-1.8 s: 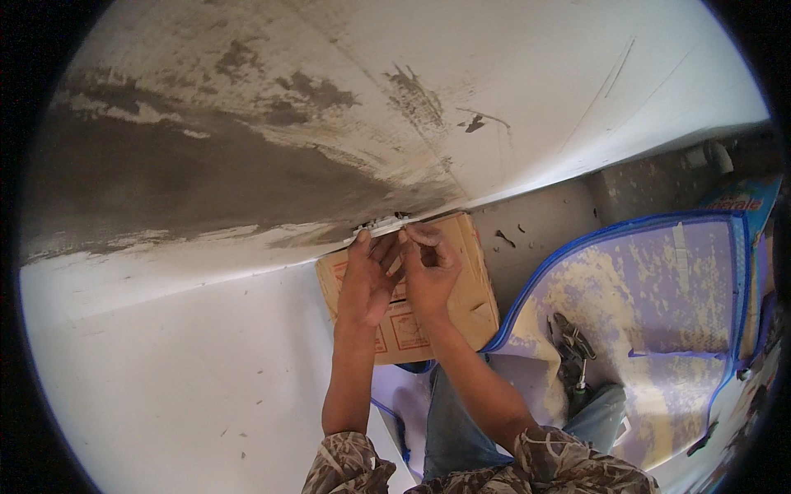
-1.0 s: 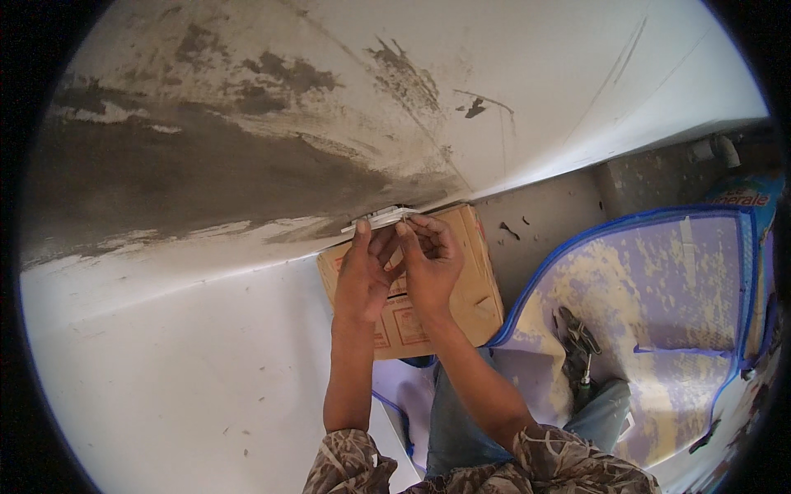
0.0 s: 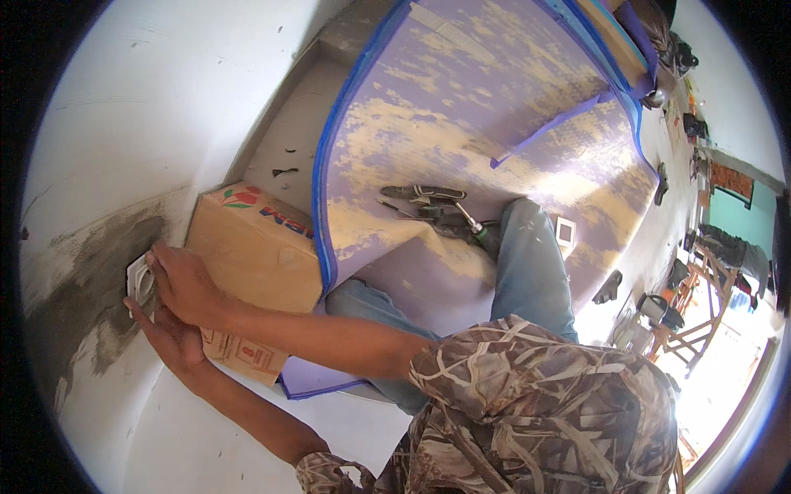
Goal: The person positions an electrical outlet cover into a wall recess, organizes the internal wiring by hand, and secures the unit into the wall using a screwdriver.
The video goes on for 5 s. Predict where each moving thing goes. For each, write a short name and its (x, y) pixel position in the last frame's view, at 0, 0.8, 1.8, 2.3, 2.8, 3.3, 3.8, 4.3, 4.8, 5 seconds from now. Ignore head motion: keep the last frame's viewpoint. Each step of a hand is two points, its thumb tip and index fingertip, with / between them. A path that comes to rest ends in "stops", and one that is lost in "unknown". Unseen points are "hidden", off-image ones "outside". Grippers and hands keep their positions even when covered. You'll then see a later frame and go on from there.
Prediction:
white electrical outlet: (141, 282) (137, 277) (144, 281) (144, 281) (144, 281) (144, 281) (142, 276) (146, 269) (150, 265) (151, 265)
green and black driver with metal tip: (483, 233) (470, 229) (462, 273) (452, 249) stops
left hand: (127, 298)/(164, 272) (140, 285)/(153, 259) (443, 251)/(442, 229) (446, 256)/(441, 247) (371, 262)/(373, 254) (169, 295)/(174, 275) (149, 285)/(158, 265) (151, 280)/(161, 260) (157, 280)/(165, 266) (158, 280)/(165, 271)
right hand: (162, 275)/(158, 260) (464, 236)/(464, 216) (471, 267)/(462, 262) (438, 223)/(430, 218) (436, 219)/(434, 212) (187, 281)/(184, 270) (169, 288)/(165, 281) (170, 284)/(166, 278) (171, 283)/(170, 273) (164, 284)/(165, 276)

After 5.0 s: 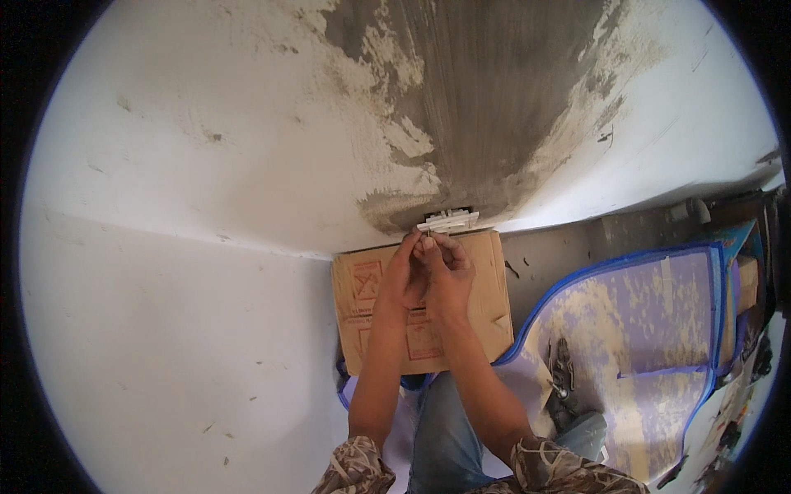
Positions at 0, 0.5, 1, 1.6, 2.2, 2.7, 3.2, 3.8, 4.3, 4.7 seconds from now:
white electrical outlet: (449, 222) (450, 225) (451, 225) (451, 227) (449, 225) (452, 224) (456, 219) (436, 212) stops
green and black driver with metal tip: (560, 412) (560, 412) (560, 412) (560, 412) (560, 412) (560, 412) (560, 412) (565, 392) (556, 383) (560, 385)
left hand: (413, 230)/(427, 234) (415, 234)/(433, 237) (417, 234)/(432, 237) (416, 235)/(430, 241) (420, 235)/(429, 240) (417, 233)/(428, 240) (417, 225)/(427, 231) (391, 209)/(412, 203) (433, 345)/(443, 343) (494, 424)/(488, 415)
right hand: (429, 242)/(430, 238) (434, 245)/(433, 239) (439, 247)/(439, 239) (440, 248)/(438, 243) (437, 249)/(437, 243) (437, 243)/(433, 240) (440, 229)/(425, 234) (575, 396)/(568, 390) (557, 386)/(563, 375) (554, 369)/(560, 351)

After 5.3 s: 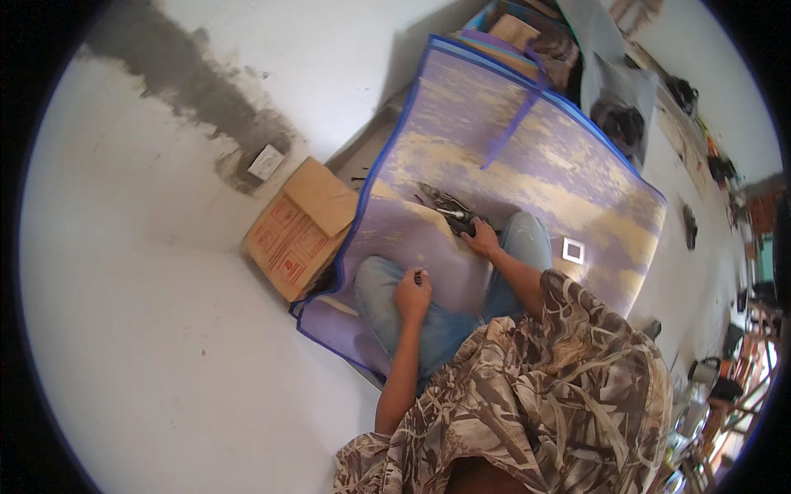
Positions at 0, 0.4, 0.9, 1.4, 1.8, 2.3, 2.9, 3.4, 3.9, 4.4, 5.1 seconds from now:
screwdriver with dark handle: (465, 227) (463, 242) (327, 199) (300, 200) (299, 201) (298, 201) (294, 198) (291, 203) (290, 201) (310, 189) (313, 182)
left hand: (423, 272)/(419, 272) (417, 262)/(420, 262) (301, 177)/(301, 173) (277, 180)/(269, 176) (278, 179)/(269, 174) (277, 174)/(278, 170) (279, 176)/(287, 175) (280, 178)/(288, 179) (278, 178)/(284, 180) (289, 170)/(294, 165) (290, 164)/(295, 159)
right hand: (466, 237)/(472, 223) (474, 246)/(478, 241) (339, 213)/(340, 197) (309, 214)/(311, 197) (309, 216)/(312, 198) (308, 217)/(308, 208) (302, 207)/(299, 210) (303, 211)/(305, 210) (299, 207)/(303, 204) (315, 197)/(318, 192) (318, 191)/(322, 185)

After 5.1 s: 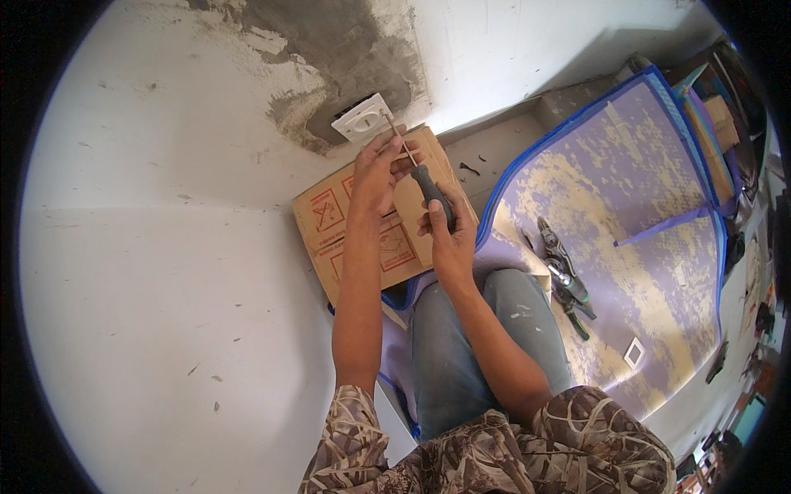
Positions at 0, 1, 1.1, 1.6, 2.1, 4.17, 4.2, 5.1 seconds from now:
left hand: (396, 138)/(403, 130) (394, 139)/(403, 130) (392, 138)/(402, 130) (399, 134)/(403, 135) (404, 135)/(411, 141) (430, 165)/(425, 152) (430, 164)/(427, 152) (416, 184)/(412, 161)
right hand: (432, 203)/(436, 189) (429, 206)/(442, 186) (427, 207)/(444, 185) (447, 205)/(442, 190) (456, 202)/(431, 212) (451, 198)/(447, 199) (449, 199)/(447, 200) (428, 216)/(436, 201)

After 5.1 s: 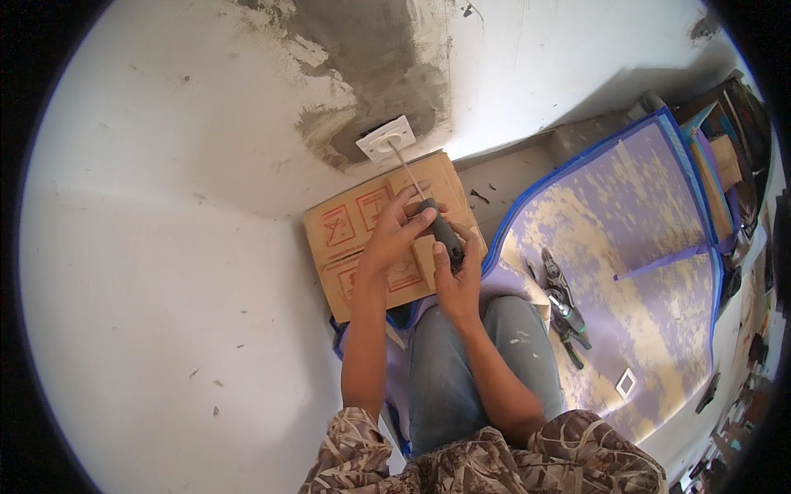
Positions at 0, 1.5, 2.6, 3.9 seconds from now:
screwdriver with dark handle: (434, 215) (411, 216) (400, 219) (400, 213)
left hand: (432, 209)/(428, 185) (404, 210)/(407, 185) (402, 206)/(401, 192) (391, 178)/(404, 185)
right hand: (441, 241)/(449, 227) (420, 251)/(435, 232) (431, 245)/(414, 244) (412, 247)/(420, 227)

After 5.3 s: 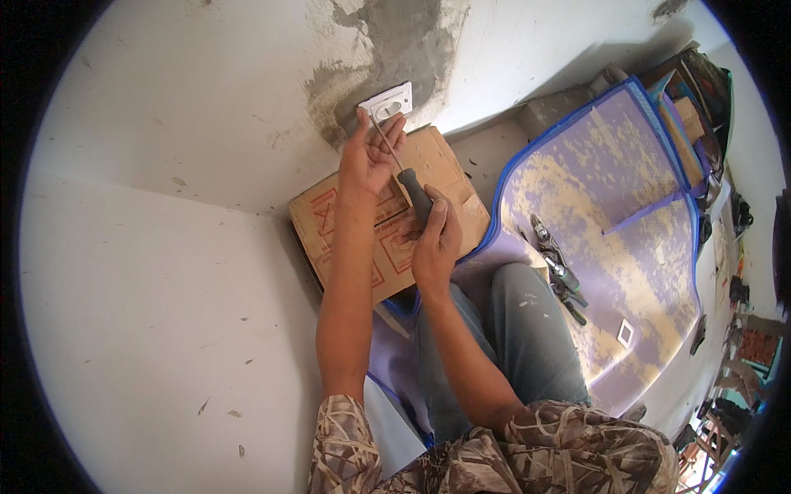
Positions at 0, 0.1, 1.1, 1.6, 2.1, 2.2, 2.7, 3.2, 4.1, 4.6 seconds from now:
screwdriver with dark handle: (412, 185) (415, 186) (414, 183) (417, 183) (419, 181) (422, 181) (423, 182) (421, 184) (420, 182) (444, 182)
left hand: (359, 110)/(383, 114) (361, 110)/(384, 115) (360, 111)/(383, 114) (416, 174)/(422, 161) (413, 176)/(418, 157) (414, 175)/(419, 156) (413, 174)/(418, 153) (411, 172)/(418, 152) (413, 167)/(418, 152) (432, 168)/(435, 150)
right hand: (439, 204)/(445, 185) (444, 205)/(452, 185) (437, 206)/(435, 189) (441, 199)/(435, 190) (441, 204)/(442, 193) (437, 209)/(443, 196) (447, 201)/(430, 202) (445, 208)/(425, 205) (441, 206)/(430, 194) (463, 197)/(453, 191)

